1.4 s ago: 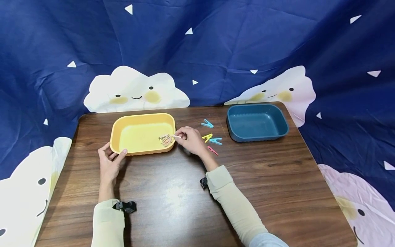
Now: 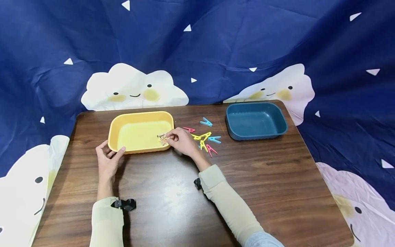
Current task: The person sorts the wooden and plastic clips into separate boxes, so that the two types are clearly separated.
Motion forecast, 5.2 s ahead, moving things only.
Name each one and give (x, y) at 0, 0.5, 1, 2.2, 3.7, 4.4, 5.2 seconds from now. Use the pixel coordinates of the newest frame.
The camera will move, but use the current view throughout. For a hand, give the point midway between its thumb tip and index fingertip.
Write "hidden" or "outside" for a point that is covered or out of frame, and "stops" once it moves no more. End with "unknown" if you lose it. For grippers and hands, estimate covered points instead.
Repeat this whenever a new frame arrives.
left hand: (121, 145) (121, 143) (124, 141) (181, 136) (199, 143) (197, 145) (196, 147)
right hand: (172, 139) (186, 134) (198, 129) (225, 121) (271, 118) (289, 121) (288, 124)

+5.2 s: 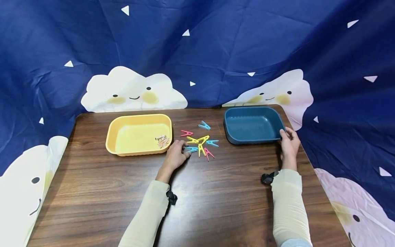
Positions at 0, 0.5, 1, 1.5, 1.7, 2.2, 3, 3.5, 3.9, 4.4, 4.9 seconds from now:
blue plastic clip: (192, 149) (191, 148) (192, 147) (195, 144) (196, 142) (199, 136) (211, 130) (217, 131) (224, 132) (229, 132) (230, 133)
left hand: (194, 150) (193, 148) (195, 147) (198, 146) (199, 144) (202, 138) (214, 133) (222, 134) (229, 135) (234, 134) (235, 135)

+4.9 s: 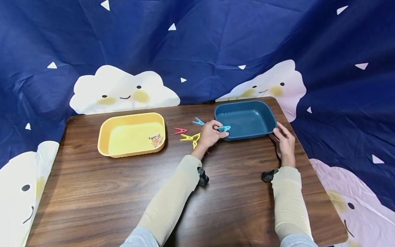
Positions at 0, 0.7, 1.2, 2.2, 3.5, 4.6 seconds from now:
blue plastic clip: (224, 128) (233, 133) stops
left hand: (229, 130) (223, 129) (216, 126) (201, 120) (201, 124) (201, 117)

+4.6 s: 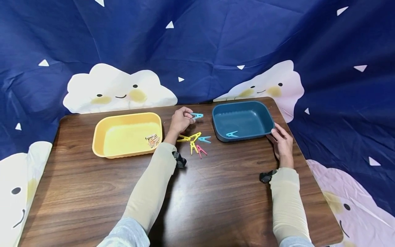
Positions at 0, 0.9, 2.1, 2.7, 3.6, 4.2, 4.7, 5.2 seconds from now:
blue plastic clip: (197, 116) (210, 119) (219, 123) (218, 124) (216, 125) stops
left hand: (198, 117) (211, 120) (220, 125) (221, 124) (223, 125) (211, 125) (200, 126) (187, 127)

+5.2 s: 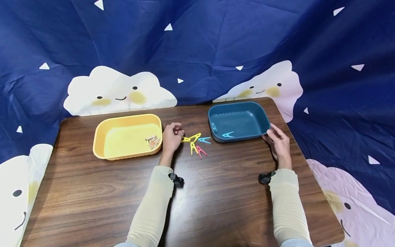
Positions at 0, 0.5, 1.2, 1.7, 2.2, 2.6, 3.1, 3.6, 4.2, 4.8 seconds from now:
red plastic clip: (178, 133) (177, 133) (178, 133) (180, 131) (181, 128) (184, 127) (188, 128) (195, 124) (201, 123) (208, 125)
left hand: (186, 128) (182, 131) (183, 132) (186, 133) (188, 129) (191, 128) (195, 129) (201, 126) (208, 125) (215, 127)

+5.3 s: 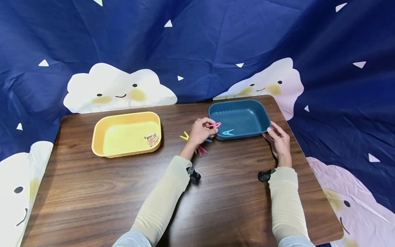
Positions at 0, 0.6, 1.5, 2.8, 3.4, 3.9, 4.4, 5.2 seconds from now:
red plastic clip: (215, 125) (218, 127) (228, 125) stops
yellow plastic clip: (185, 137) (185, 137) (185, 137) (185, 137) (187, 138) (187, 137) (186, 134) (192, 131)
left hand: (221, 128) (225, 128) (217, 127) (191, 133) (191, 134) (191, 134) (189, 131) (193, 127)

